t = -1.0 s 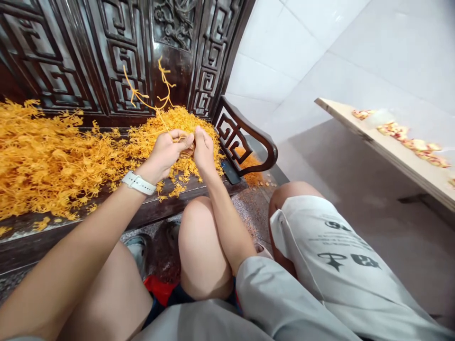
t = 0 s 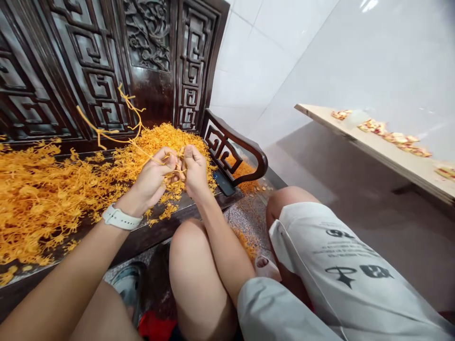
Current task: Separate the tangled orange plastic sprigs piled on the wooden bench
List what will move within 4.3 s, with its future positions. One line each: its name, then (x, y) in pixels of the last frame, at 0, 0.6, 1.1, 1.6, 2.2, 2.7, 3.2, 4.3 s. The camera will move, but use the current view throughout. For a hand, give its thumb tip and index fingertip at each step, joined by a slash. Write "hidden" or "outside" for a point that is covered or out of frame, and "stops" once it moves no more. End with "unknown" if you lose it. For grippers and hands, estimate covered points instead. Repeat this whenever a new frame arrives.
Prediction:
orange plastic sprig, mostly bare stem: (135, 144) (140, 142) (86, 139) (96, 148) (92, 149) (97, 145) (92, 140) (87, 122)
left hand: (181, 158)/(175, 161) (172, 159)/(165, 156) (139, 129)/(144, 131) (141, 126)/(151, 133) (141, 133)/(141, 143) (131, 131)/(132, 143) (97, 137)/(92, 136) (141, 136)/(136, 143)
right hand: (188, 139)/(183, 155) (207, 149)/(203, 164) (185, 146)/(178, 148) (140, 155)/(144, 160) (146, 153)/(157, 167) (109, 182)/(132, 190) (174, 150)/(171, 156) (163, 151)/(148, 156)

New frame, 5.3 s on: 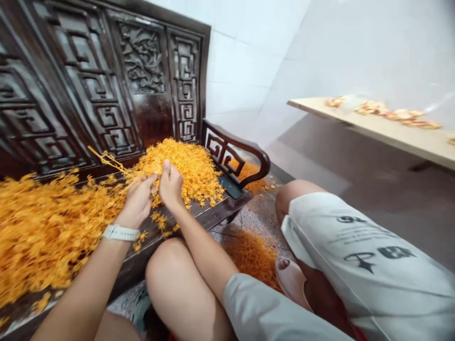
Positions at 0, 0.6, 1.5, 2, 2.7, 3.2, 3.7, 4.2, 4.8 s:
orange plastic sprig, mostly bare stem: (128, 172) (134, 174) (126, 163) (115, 145) (104, 168) (197, 202) (240, 277) hidden hidden
left hand: (159, 170)/(149, 176) (169, 174)/(159, 178) (174, 153)/(171, 157) (162, 157)/(156, 165) (135, 153)/(133, 159) (225, 211)/(215, 213) (204, 218)/(202, 208) (152, 226)/(148, 205) (127, 203)/(127, 196)
right hand: (166, 160)/(165, 176) (175, 158)/(177, 177) (183, 155)/(177, 158) (160, 152)/(165, 164) (179, 163)/(177, 164) (215, 195)/(218, 199) (241, 254)/(248, 268) (196, 226)/(195, 229) (154, 184)/(158, 184)

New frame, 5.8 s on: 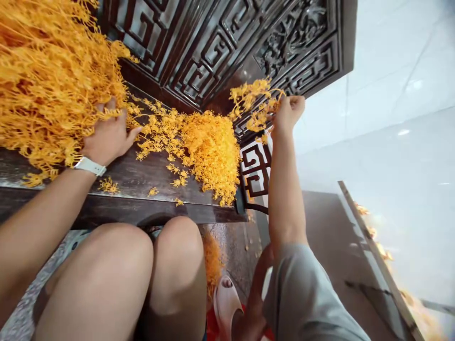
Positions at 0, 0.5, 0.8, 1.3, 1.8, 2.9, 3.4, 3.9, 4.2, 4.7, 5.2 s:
orange plastic sprig with florets: (255, 102) (212, 132) (188, 124) (183, 115) (180, 106) (181, 144) (182, 143) (182, 143) (174, 142) (184, 141) (182, 141)
left hand: (144, 129)/(135, 111) (147, 130)/(135, 113) (185, 130)/(182, 132) (186, 118)/(184, 120) (182, 120)/(178, 126) (194, 134)/(187, 132) (194, 130)/(185, 143) (179, 122)/(173, 137) (182, 116)/(174, 129) (195, 150)/(182, 151) (192, 150)/(183, 149)
right hand: (283, 99)/(287, 100) (223, 135)/(228, 133) (201, 142)/(202, 139) (175, 136)/(170, 121) (192, 128)/(186, 123) (199, 130)/(183, 131) (199, 125)/(186, 134) (201, 127)/(190, 140) (217, 131)/(206, 130) (203, 129)/(191, 133) (201, 124)/(191, 138)

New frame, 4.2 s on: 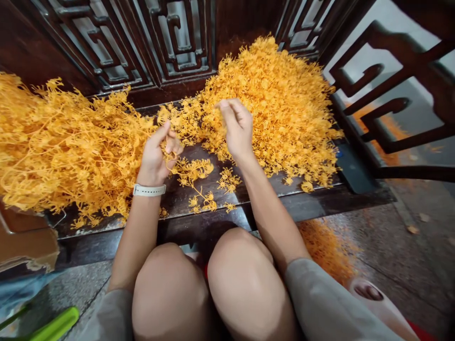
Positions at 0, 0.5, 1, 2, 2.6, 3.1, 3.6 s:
orange plastic sprig with florets: (181, 152) (190, 144) (186, 146) (182, 148) (188, 152) (191, 152) (188, 155)
left hand: (170, 118)/(171, 138) (211, 147)/(197, 156) (205, 150)/(195, 155) (205, 146)/(190, 158) (198, 146)/(191, 160) (193, 130)/(195, 156) (186, 123)/(190, 146)
right hand: (226, 97)/(216, 107) (201, 113)/(198, 127) (195, 109)/(199, 133) (180, 124)/(200, 139) (186, 124)/(208, 140) (192, 120)/(213, 137) (215, 101)/(202, 118)

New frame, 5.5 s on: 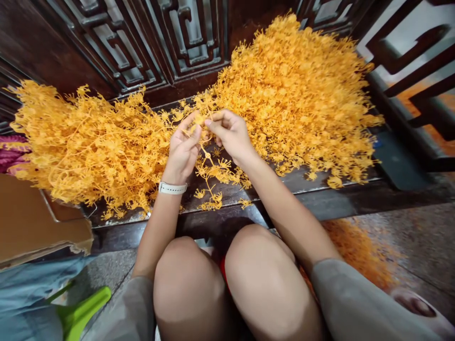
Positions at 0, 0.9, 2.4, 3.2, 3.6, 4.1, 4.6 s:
left hand: (204, 122)/(198, 113) (198, 119)/(193, 111) (192, 118)/(199, 111) (206, 124)/(201, 135) (197, 119)/(201, 121) (190, 119)/(192, 107) (205, 125)/(205, 131)
right hand: (202, 117)/(212, 120) (202, 119)/(210, 126) (206, 112)/(209, 114) (206, 122)/(213, 123) (216, 103)/(203, 112) (197, 120)/(204, 127) (207, 129)/(213, 122)

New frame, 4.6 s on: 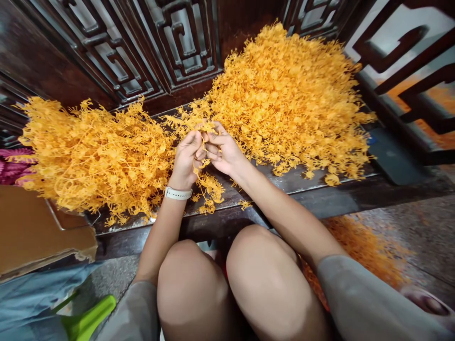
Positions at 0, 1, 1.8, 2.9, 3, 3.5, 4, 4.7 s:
orange plastic sprig with florets: (200, 153) (201, 157) (202, 162) (198, 159) (199, 159) (204, 161) (207, 165) (199, 164)
left hand: (201, 131)/(201, 136) (196, 129)/(198, 126) (203, 130)/(204, 129) unknown
right hand: (203, 134)/(209, 127) (212, 117)/(208, 129) (207, 118)/(206, 130) (197, 125)/(197, 123) (199, 126)/(199, 122) (216, 111)/(209, 118) (219, 114)/(207, 118) (215, 112)/(208, 127)

